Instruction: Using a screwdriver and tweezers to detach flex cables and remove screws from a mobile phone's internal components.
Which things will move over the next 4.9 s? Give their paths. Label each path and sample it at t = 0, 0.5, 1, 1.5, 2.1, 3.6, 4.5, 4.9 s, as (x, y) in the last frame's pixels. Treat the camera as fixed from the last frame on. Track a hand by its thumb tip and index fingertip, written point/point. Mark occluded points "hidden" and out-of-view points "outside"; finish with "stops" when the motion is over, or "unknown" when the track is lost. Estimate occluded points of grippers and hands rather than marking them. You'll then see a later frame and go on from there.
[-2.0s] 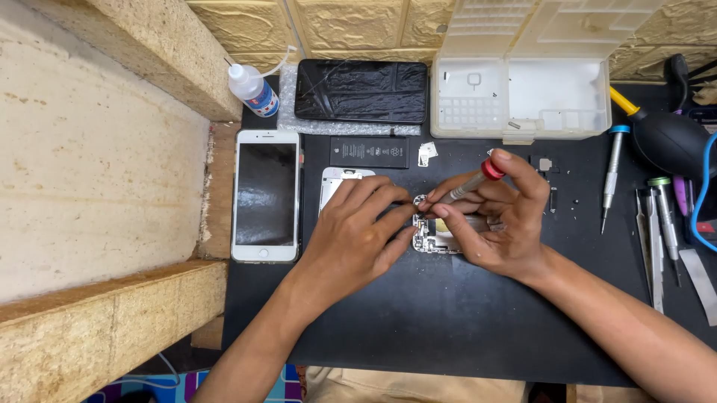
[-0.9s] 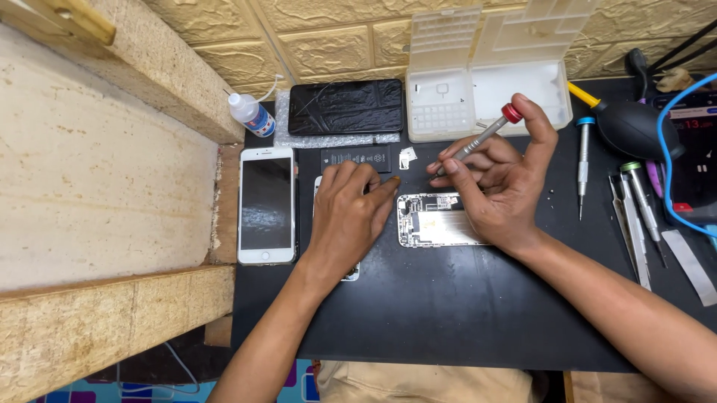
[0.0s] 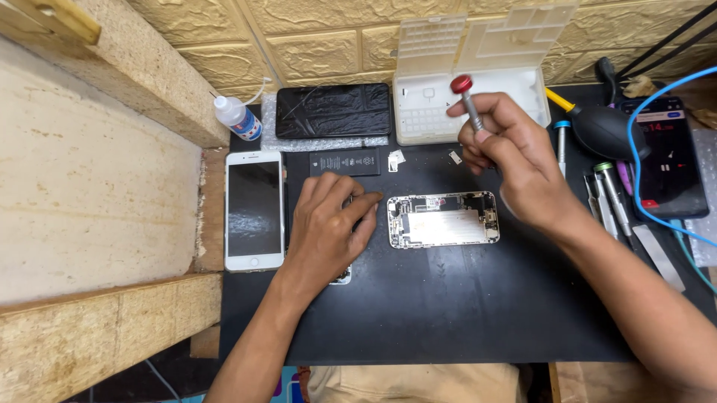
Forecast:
red-capped precision screwdriver: (475, 121) (476, 193) (474, 216) (474, 211) (474, 208) (501, 223) (528, 372) (500, 178)
left hand: (374, 203)/(379, 195) (375, 207)/(378, 202) (375, 210)/(380, 203) (380, 213)/(383, 203) (384, 215)/(387, 202) (406, 254)/(398, 202) (392, 244)/(393, 191) (401, 246)/(397, 196)
right hand: (480, 131)/(454, 118) (456, 218)/(456, 191) (458, 221)/(462, 197) (458, 213)/(466, 198) (460, 211)/(466, 194) (477, 245)/(477, 204) (534, 267)/(506, 307) (499, 180)/(474, 177)

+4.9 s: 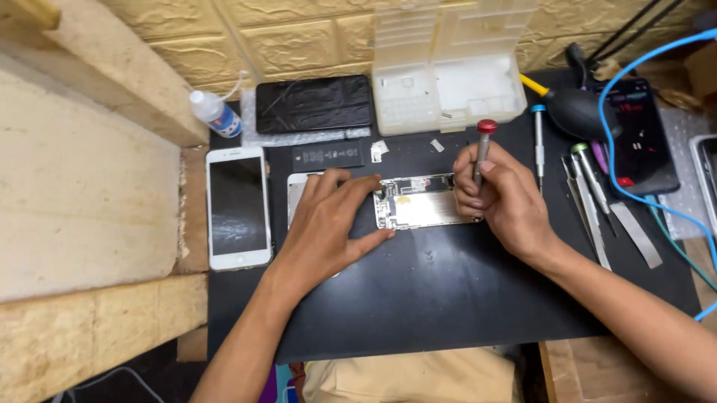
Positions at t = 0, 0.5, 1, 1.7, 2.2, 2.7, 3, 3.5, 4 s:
red-capped precision screwdriver: (481, 162) (421, 183) (421, 180) (413, 187) (405, 190) stops
left hand: (387, 235)/(381, 185) (383, 235)/(377, 187) (380, 234)/(370, 186) (373, 231)/(362, 176) (368, 227)/(359, 176) (367, 228)/(359, 178) (367, 228)/(359, 177) (378, 234)/(365, 178) (381, 228)/(368, 187)
right hand: (479, 163)/(455, 163) (405, 195)/(438, 142) (410, 189)/(438, 150) (401, 197)/(427, 162) (401, 203)/(417, 162) (396, 197)/(407, 153) (391, 206)/(404, 166) (397, 206)/(407, 163) (390, 203)/(406, 156)

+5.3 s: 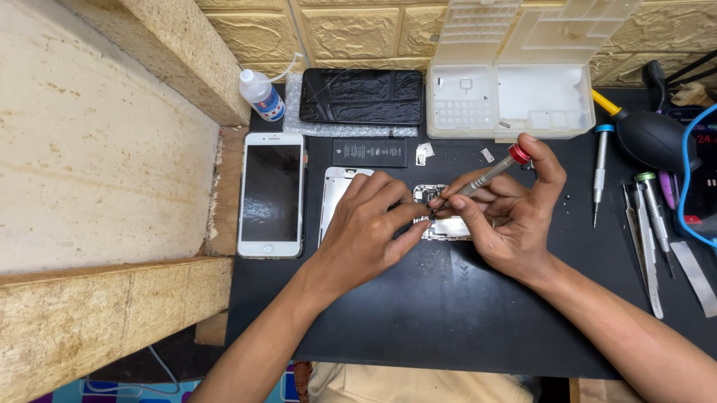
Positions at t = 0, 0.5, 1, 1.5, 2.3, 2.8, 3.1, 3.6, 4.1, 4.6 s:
red-capped precision screwdriver: (481, 181) (480, 178) (477, 182) (457, 210) (452, 217) (452, 211) (450, 212) (470, 194) (478, 192) (469, 192)
left hand: (429, 221)/(425, 212) (397, 197)/(397, 193) (391, 201)/(401, 186) (410, 223)/(410, 210) (411, 221)/(410, 207) (412, 223)/(411, 209) (413, 223)/(412, 209) (416, 231)/(416, 214) (429, 223)/(419, 225) (412, 221)/(410, 212)
right hand: (455, 200)/(518, 147) (454, 198)/(514, 143) (453, 202)/(507, 152) (439, 221)/(475, 172) (442, 228)/(465, 195) (442, 226)/(466, 184) (437, 231)/(470, 180) (448, 214)/(500, 148) (453, 209)/(512, 160) (447, 214)/(498, 159)

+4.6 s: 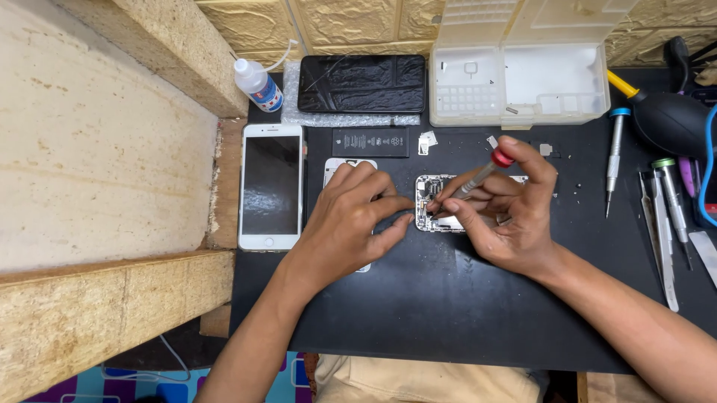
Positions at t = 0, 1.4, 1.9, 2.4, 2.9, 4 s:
red-capped precision screwdriver: (472, 184) (463, 184) (475, 185) (479, 178) (481, 179) (516, 147)
left hand: (413, 213)/(411, 204) (423, 231)/(421, 209) (426, 216)/(416, 219) (391, 196)/(397, 191) (388, 195)/(388, 189) (394, 194)/(396, 190)
right hand: (450, 206)/(501, 148) (443, 209)/(487, 148) (450, 207)/(507, 150) (455, 201)/(515, 143) (454, 202)/(515, 143) (511, 163)/(505, 112)

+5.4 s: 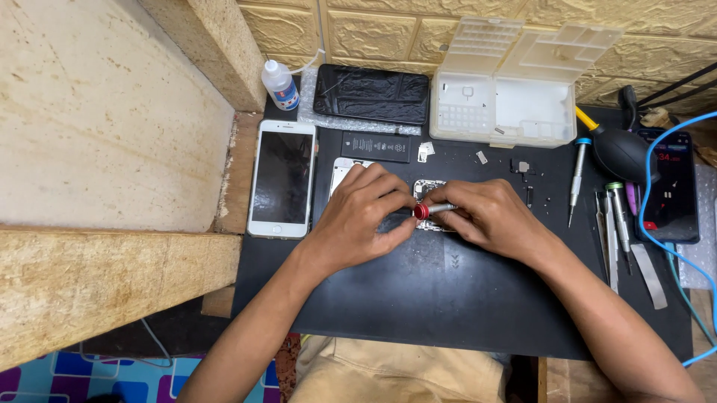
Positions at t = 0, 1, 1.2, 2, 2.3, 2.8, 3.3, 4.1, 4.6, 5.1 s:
red-capped precision screwdriver: (446, 207) (458, 199) (454, 204) (441, 221) (449, 204) (431, 209) (425, 212) (432, 222) (428, 225) (436, 221)
left hand: (416, 215)/(413, 208) (385, 191)/(382, 191) (386, 193)/(383, 191) (391, 192)/(390, 188) stops
right hand: (428, 209)/(422, 206) (441, 198)/(428, 190) (438, 206)/(426, 201) (440, 225)/(431, 225) (442, 216)/(437, 214) (436, 215)/(434, 220) (434, 215)/(420, 218) (440, 225)/(434, 225) (438, 225)/(429, 226) (448, 226)/(429, 215)

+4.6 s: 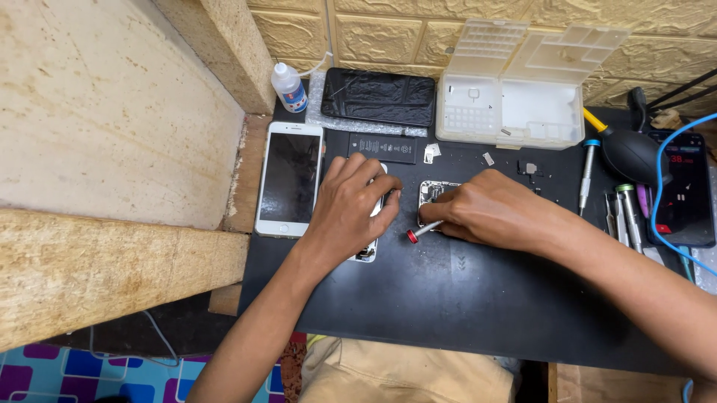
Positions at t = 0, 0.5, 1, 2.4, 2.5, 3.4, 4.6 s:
red-capped precision screwdriver: (435, 225) (443, 222) (452, 223) (460, 172) (458, 171) (471, 184) (459, 195)
right hand: (445, 225)/(436, 227) (455, 227)/(436, 215) (447, 227)/(435, 225) (457, 176)/(453, 162) (456, 176)/(452, 162) (456, 195)/(489, 161) (445, 201)/(478, 165)

